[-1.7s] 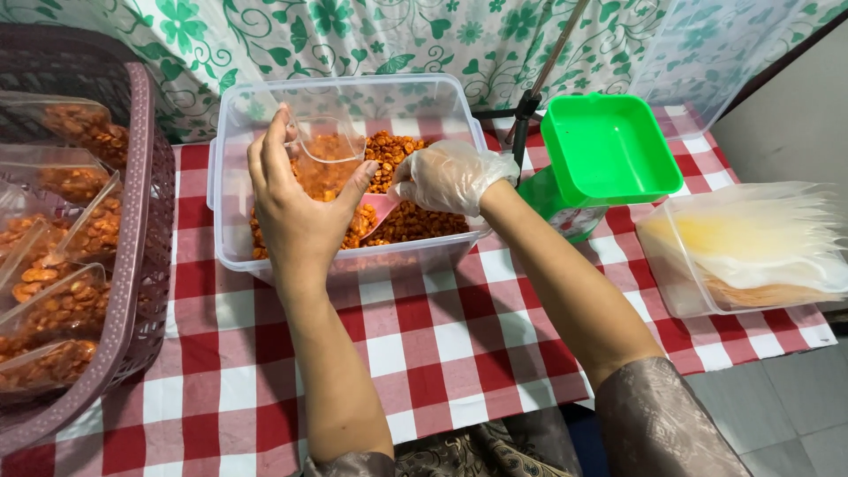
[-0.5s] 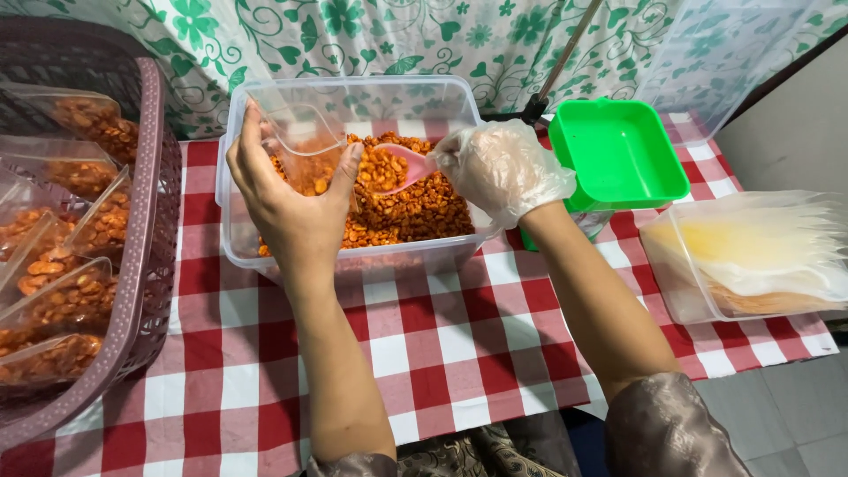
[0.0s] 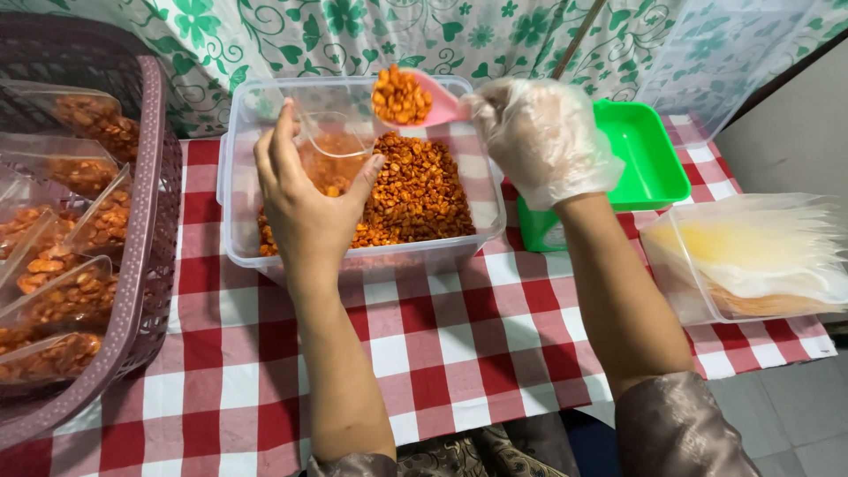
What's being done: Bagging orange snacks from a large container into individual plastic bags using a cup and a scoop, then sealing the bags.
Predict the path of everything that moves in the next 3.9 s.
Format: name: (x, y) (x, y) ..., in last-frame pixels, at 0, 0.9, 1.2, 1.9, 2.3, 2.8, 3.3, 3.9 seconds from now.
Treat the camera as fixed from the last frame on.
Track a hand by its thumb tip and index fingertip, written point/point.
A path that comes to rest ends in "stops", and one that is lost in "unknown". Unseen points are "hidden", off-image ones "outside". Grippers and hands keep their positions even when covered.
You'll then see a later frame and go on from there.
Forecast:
pink plastic scoop: (440, 105) (408, 94) (400, 111) (425, 42) (422, 179) (412, 196) stops
left hand: (378, 157)/(288, 105) (379, 166)/(304, 112) (380, 172)/(307, 114) (381, 158)/(288, 112) stops
right hand: (469, 101)/(469, 106) (435, 89)/(450, 123) (430, 99)/(451, 130) (488, 72)/(464, 96) (450, 149)/(465, 167) (438, 181)/(446, 194) (436, 191)/(439, 197) (434, 192)/(427, 196)

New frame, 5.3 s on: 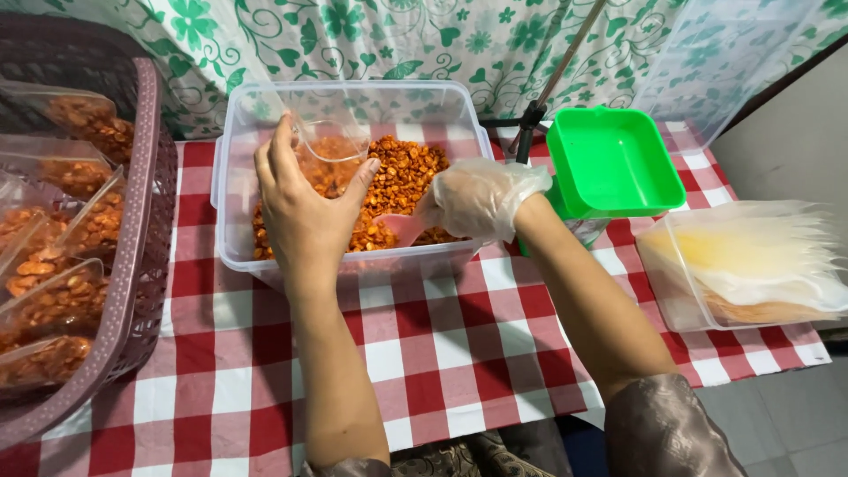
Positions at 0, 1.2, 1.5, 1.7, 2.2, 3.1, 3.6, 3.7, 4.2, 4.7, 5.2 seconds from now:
pink plastic scoop: (413, 224) (394, 201) (397, 201) (401, 204) stops
right hand: (439, 209)/(457, 220) (384, 159)/(410, 187) (391, 176)/(422, 204) (397, 181)/(433, 210) (392, 191)/(441, 211) (400, 195)/(432, 209) (393, 199)/(419, 213) (395, 198)/(427, 211) (400, 200)/(426, 204) (399, 201)/(425, 213) (391, 195)/(419, 209)

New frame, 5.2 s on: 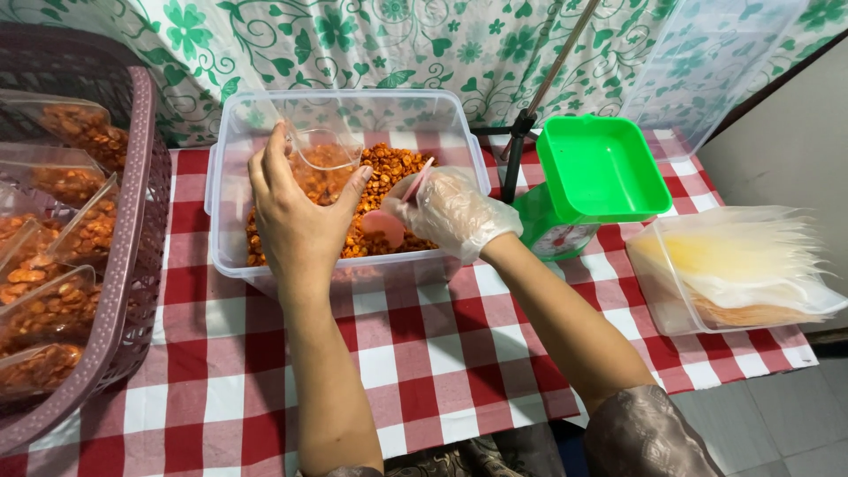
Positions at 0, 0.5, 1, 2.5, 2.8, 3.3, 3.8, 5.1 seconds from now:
pink plastic scoop: (395, 215) (397, 211) (392, 213) (446, 133) (409, 100) (382, 121) (361, 133) (376, 195)
clear plastic snack bag: (323, 170) (323, 170) (322, 170) (322, 168) (342, 170) (311, 164) stops
left hand: (365, 169)/(280, 123) (366, 169)/(281, 123) (363, 171)/(279, 124) (364, 167)/(270, 122) (375, 181)/(294, 122) (356, 161)/(255, 124) (348, 159)/(254, 122) (352, 163)/(263, 123)
right hand: (384, 200)/(412, 214) (392, 189)/(428, 220) (384, 186)/(406, 223) (472, 102)/(458, 135) (435, 70)/(425, 97) (390, 108)/(383, 111) (350, 134)/(352, 131) (388, 179)/(393, 178)

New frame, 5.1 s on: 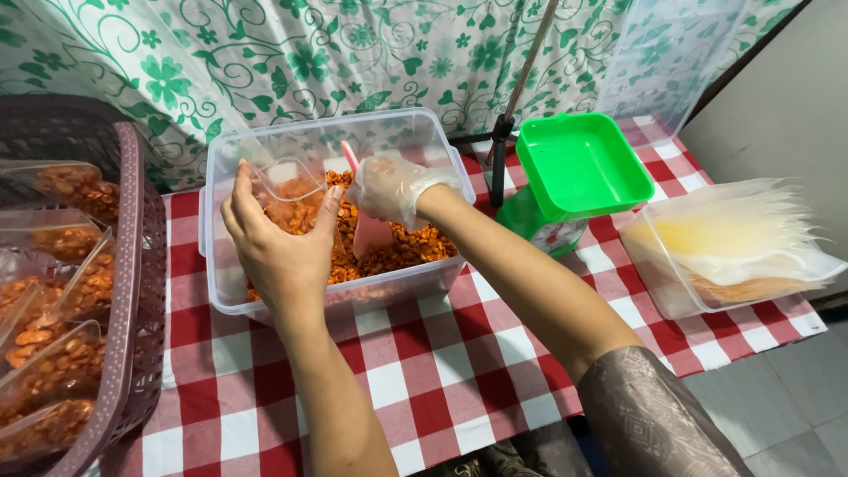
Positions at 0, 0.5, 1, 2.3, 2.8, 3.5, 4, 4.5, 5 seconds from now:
pink plastic scoop: (366, 216) (368, 221) (371, 220) (383, 219) (383, 221) (384, 222) (380, 231) stops
right hand: (375, 199)/(381, 198) (373, 199)/(367, 196) (375, 190)/(381, 196) (408, 208)/(380, 193) (405, 203)/(381, 193) (397, 200)/(391, 197) (393, 212)/(394, 220) (364, 209)/(394, 226) (396, 212)/(394, 219)

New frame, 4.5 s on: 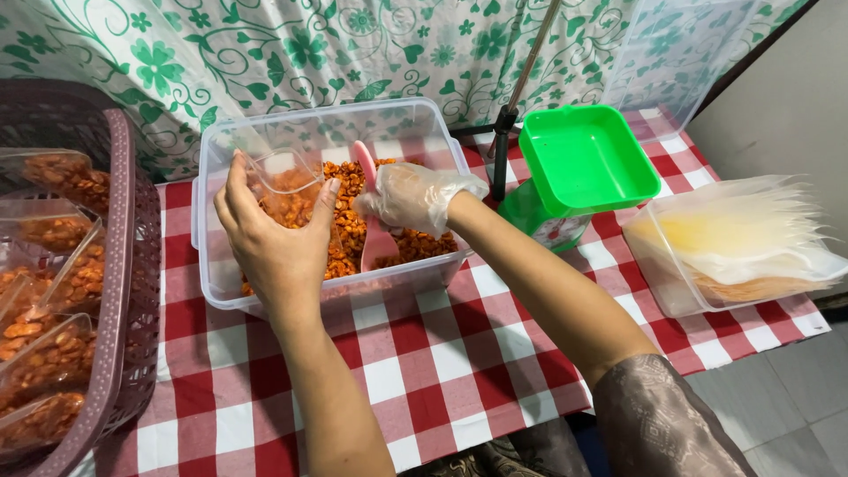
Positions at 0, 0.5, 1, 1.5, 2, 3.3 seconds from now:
pink plastic scoop: (375, 228) (379, 227) (383, 225) (383, 189) (409, 119) (362, 135)
clear plastic snack bag: (289, 192) (288, 193) (287, 191) (287, 194) (313, 192) (306, 189)
left hand: (333, 183)/(238, 155) (333, 184)/(237, 155) (333, 183)/(237, 156) (331, 187)/(236, 156) (352, 194)/(265, 151) (346, 192)/(262, 153)
right hand: (362, 203)/(392, 221) (395, 206)/(392, 212) (382, 201)/(392, 205) (385, 152)/(389, 174) (432, 72)/(431, 106) (365, 145)/(369, 138)

